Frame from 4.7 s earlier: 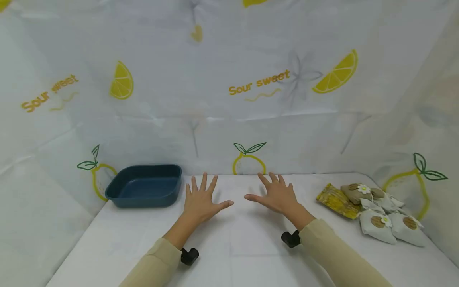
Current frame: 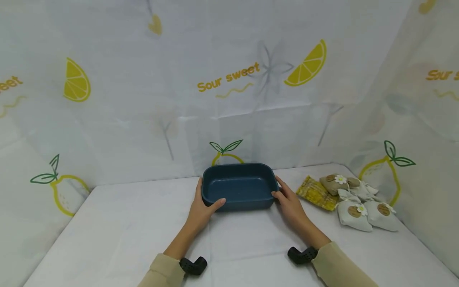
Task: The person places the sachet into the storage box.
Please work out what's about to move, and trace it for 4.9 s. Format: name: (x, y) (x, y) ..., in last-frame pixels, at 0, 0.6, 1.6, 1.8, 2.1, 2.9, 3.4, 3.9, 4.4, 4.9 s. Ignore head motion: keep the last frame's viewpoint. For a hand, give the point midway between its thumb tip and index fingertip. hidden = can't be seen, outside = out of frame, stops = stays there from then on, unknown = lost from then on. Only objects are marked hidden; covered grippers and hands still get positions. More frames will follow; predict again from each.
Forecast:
yellow packet: (318, 194) (318, 194) (305, 190) (304, 191) (303, 190) (294, 181) (269, 169) (249, 171) (246, 177) (247, 180)
right hand: (281, 183) (305, 174) (304, 188) (303, 190) (303, 190) (294, 180) (268, 168) (248, 170) (244, 177) (245, 180)

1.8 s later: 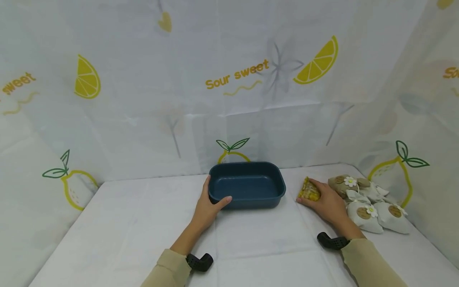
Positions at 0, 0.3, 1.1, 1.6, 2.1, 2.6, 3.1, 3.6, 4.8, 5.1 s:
yellow packet: (313, 191) (311, 190) (303, 181) (278, 168) (257, 170) (253, 175) (254, 178) (254, 178) (253, 185) (253, 184)
right hand: (310, 189) (310, 189) (301, 180) (276, 167) (255, 169) (251, 175) (252, 179) (253, 179) (252, 185) (252, 184)

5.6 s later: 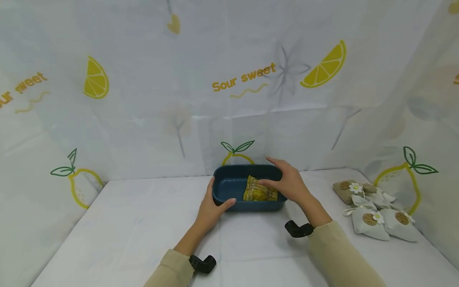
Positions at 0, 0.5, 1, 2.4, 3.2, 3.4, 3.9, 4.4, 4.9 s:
white sachet with daisy: (369, 222) (369, 222) (369, 222) (369, 222) (360, 218) (357, 212) (324, 194) (283, 178) (259, 179)
right hand: (269, 171) (311, 184) (355, 207) (345, 218) (352, 215) (349, 209) (318, 191) (278, 178) (257, 179)

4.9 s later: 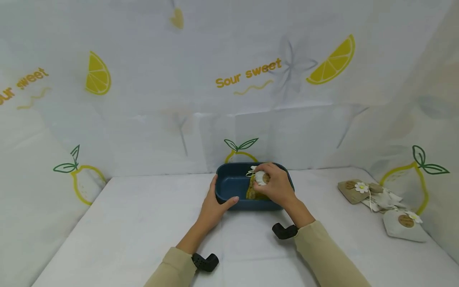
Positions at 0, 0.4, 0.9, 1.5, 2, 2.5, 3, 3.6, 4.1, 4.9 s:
white sachet with daisy: (263, 178) (265, 178) (267, 178) (270, 183) (276, 187) stops
right hand: (260, 178) (263, 178) (266, 180) (266, 180) (286, 183) (342, 199) (390, 209) (394, 216) (393, 220) (389, 217)

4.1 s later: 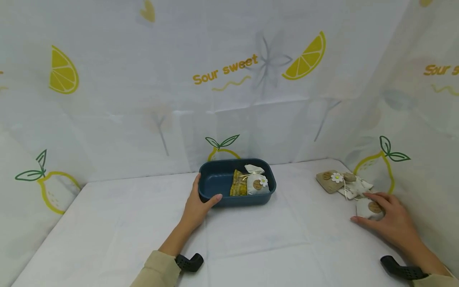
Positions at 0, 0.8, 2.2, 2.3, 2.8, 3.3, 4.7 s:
white sachet with daisy: (370, 209) (368, 210) (351, 197) (346, 192) (310, 179) (283, 171) (234, 180)
right hand: (365, 206) (362, 204) (342, 195) (338, 192) (304, 179) (277, 171) (229, 181)

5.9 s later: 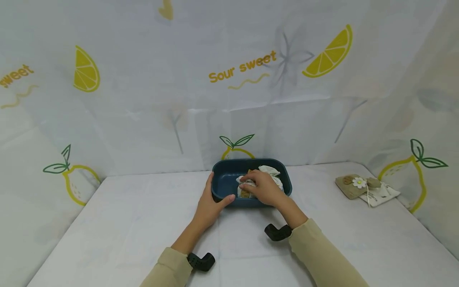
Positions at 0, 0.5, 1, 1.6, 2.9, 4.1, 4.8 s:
brown burlap sachet with daisy: (352, 186) (352, 186) (352, 186) (352, 186) (352, 186) (347, 183) (319, 174)
right hand: (245, 185) (247, 181) (275, 172) (312, 169) (346, 179) (347, 182) (319, 173)

